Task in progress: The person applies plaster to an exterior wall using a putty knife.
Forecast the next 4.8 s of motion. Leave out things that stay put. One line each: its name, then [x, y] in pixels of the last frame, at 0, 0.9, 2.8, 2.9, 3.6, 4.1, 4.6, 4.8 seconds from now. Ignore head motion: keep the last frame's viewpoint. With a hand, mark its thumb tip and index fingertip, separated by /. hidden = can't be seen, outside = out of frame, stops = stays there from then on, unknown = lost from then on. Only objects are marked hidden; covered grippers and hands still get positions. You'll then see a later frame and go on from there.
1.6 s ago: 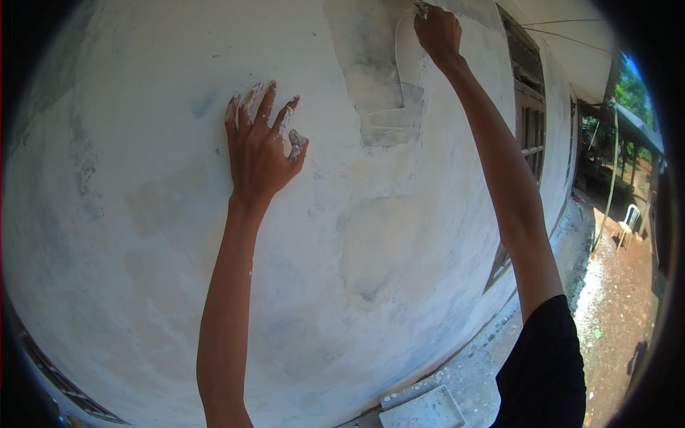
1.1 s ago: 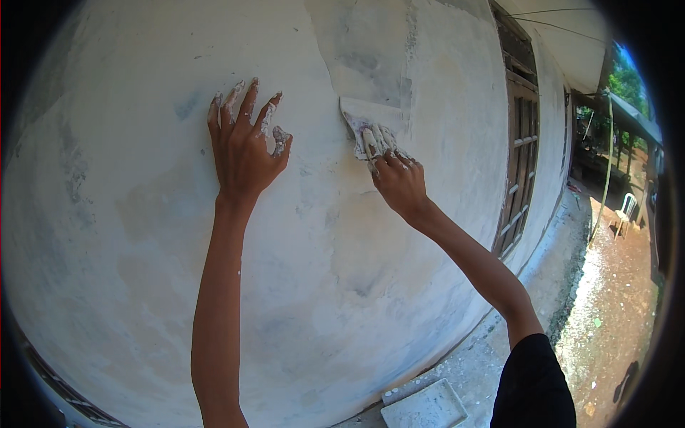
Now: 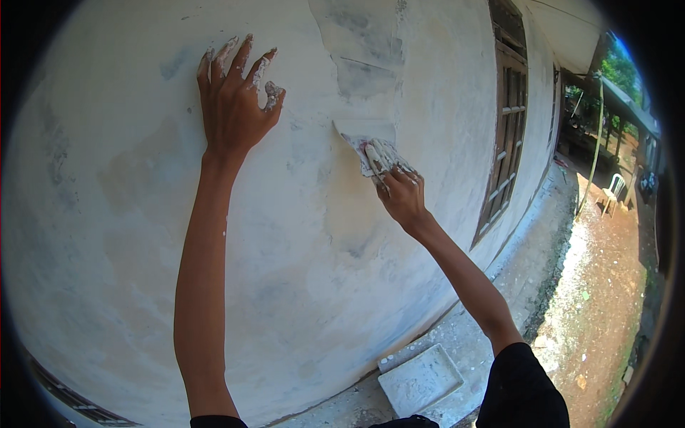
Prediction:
plaster-covered putty knife: [364, 148] [439, 390] [413, 385] [414, 384] [406, 387] [411, 385] [422, 377] [421, 380]
left hand: [267, 86]/[274, 52] [389, 384]/[392, 378] [391, 403]/[388, 404] stops
right hand: [380, 182]/[382, 175] [444, 388]/[442, 387] [422, 388]/[421, 382] [421, 388]/[420, 382] [410, 393]/[411, 386] [413, 391]/[414, 382] [427, 381]/[426, 374] [427, 383]/[425, 377]

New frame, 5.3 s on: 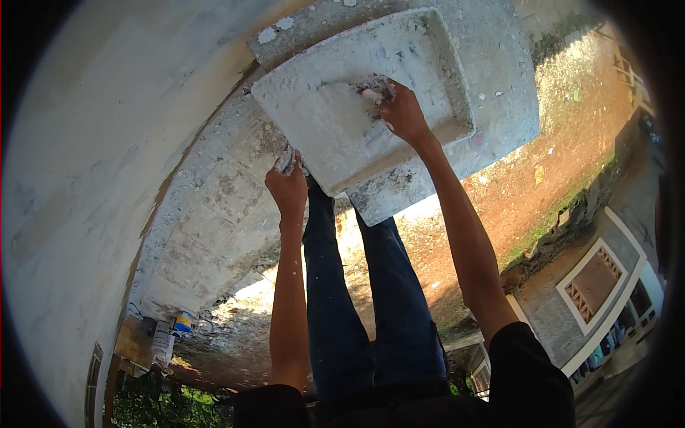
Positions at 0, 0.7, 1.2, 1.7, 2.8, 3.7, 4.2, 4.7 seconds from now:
plaster-covered putty knife: [359, 96] [365, 85] [384, 81] [368, 95] [340, 95] [348, 88] [373, 71] [343, 87]
right hand: [387, 102]/[381, 83] [381, 90]/[372, 70] [412, 77]/[407, 64] [397, 92]/[391, 76] [371, 87]/[366, 73] [376, 85]/[369, 70] [384, 71]/[378, 60] [368, 88]/[358, 74]

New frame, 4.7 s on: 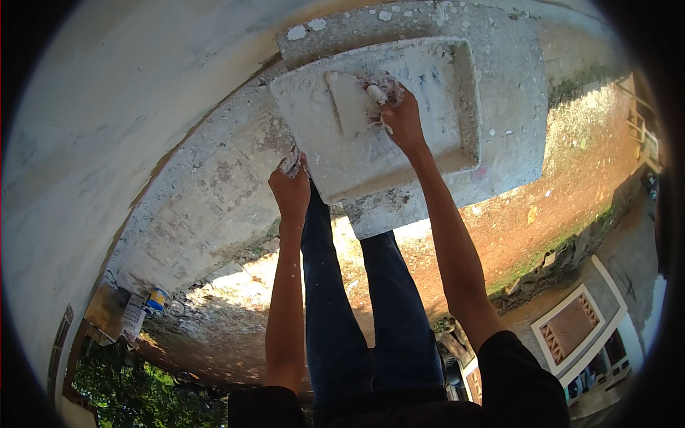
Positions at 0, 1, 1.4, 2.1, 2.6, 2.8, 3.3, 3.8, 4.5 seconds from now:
plaster-covered putty knife: [360, 98] [360, 85] [355, 89] [342, 87] [358, 105] [345, 81] [312, 86] [322, 137] [309, 98]
right hand: [384, 105]/[378, 88] [386, 80]/[382, 58] [377, 82]/[371, 62] [366, 77]/[356, 60] [373, 98]/[362, 82] [365, 87]/[352, 69] [327, 93]/[324, 89] [340, 131]/[338, 132] [330, 97]/[324, 93]

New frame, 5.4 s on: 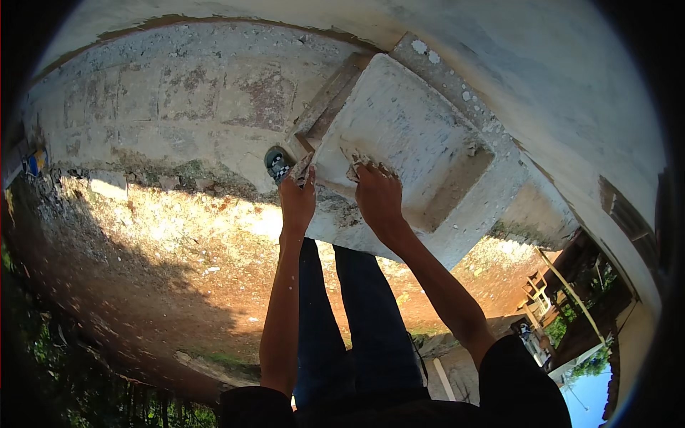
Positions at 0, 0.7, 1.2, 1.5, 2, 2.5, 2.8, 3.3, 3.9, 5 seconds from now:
plaster-covered putty knife: [355, 159] [364, 173] [363, 165] [359, 162] [354, 164] [374, 160] [378, 159] [396, 167] [396, 168] [395, 174]
left hand: [310, 169]/[306, 162] [306, 173]/[307, 171] [307, 171]/[306, 171] [307, 172]/[306, 170] [306, 175]/[304, 167] [305, 176]/[304, 173] [306, 175]/[304, 169] [303, 172]/[301, 170] stops
right hand: [365, 179]/[362, 173] [369, 192]/[367, 175] [364, 184]/[367, 173] [354, 182]/[360, 171] [348, 181]/[354, 171] [372, 174]/[377, 169] [376, 173]/[382, 169] [405, 176]/[408, 169] [409, 180]/[416, 170] [398, 188]/[404, 177]

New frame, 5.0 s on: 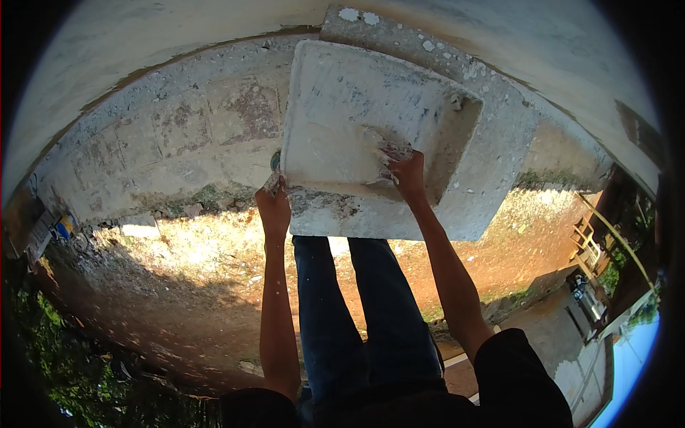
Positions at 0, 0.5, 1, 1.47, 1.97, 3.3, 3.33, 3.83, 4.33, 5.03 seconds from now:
plaster-covered putty knife: [381, 152] [380, 151] [356, 151] [346, 148] [345, 139] [333, 145] [339, 144] [345, 148] [358, 145] [358, 140]
left hand: [284, 179]/[284, 178] [281, 178]/[283, 177] [281, 180]/[281, 173] [283, 179]/[282, 173] [281, 178]/[282, 174] [282, 182]/[284, 176] [281, 182]/[283, 175] [286, 180]/[290, 179] [282, 171]/[279, 165] [289, 157]/[281, 154]
right hand: [388, 165]/[392, 152] [386, 161]/[402, 147] [364, 167]/[370, 157] [351, 164]/[356, 156] [341, 153]/[348, 148] [326, 156]/[334, 147] [330, 155]/[339, 145] [349, 158]/[353, 147] [358, 156]/[365, 142] [363, 156]/[367, 142]

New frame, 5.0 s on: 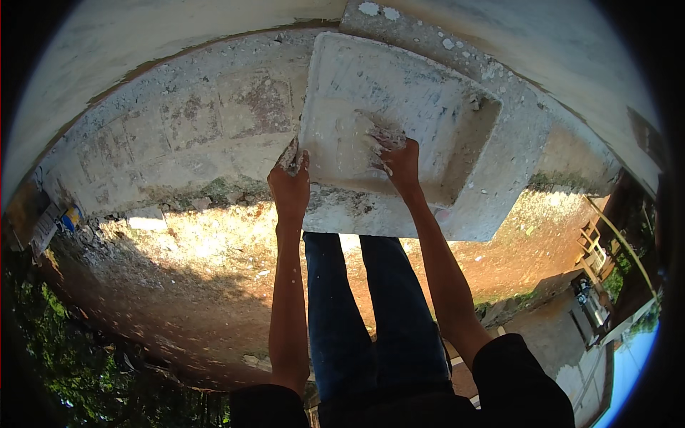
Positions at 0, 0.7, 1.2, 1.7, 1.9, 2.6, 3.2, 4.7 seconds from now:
plaster-covered putty knife: [374, 138] [348, 145] [365, 135] [350, 112] [352, 125] [341, 169] [354, 129] [332, 161]
left hand: [304, 153]/[296, 150] [308, 152]/[297, 146] [312, 152]/[302, 144] [305, 174]/[296, 169] [300, 182]/[291, 180] [301, 184]/[299, 184] [298, 183]/[297, 174] [298, 184]/[297, 181]
right hand: [379, 154]/[383, 140] [354, 154]/[354, 140] [367, 148]/[370, 139] [360, 129]/[370, 116] [361, 143]/[366, 124] [346, 185]/[346, 175] [361, 140]/[373, 128] [341, 182]/[344, 165]

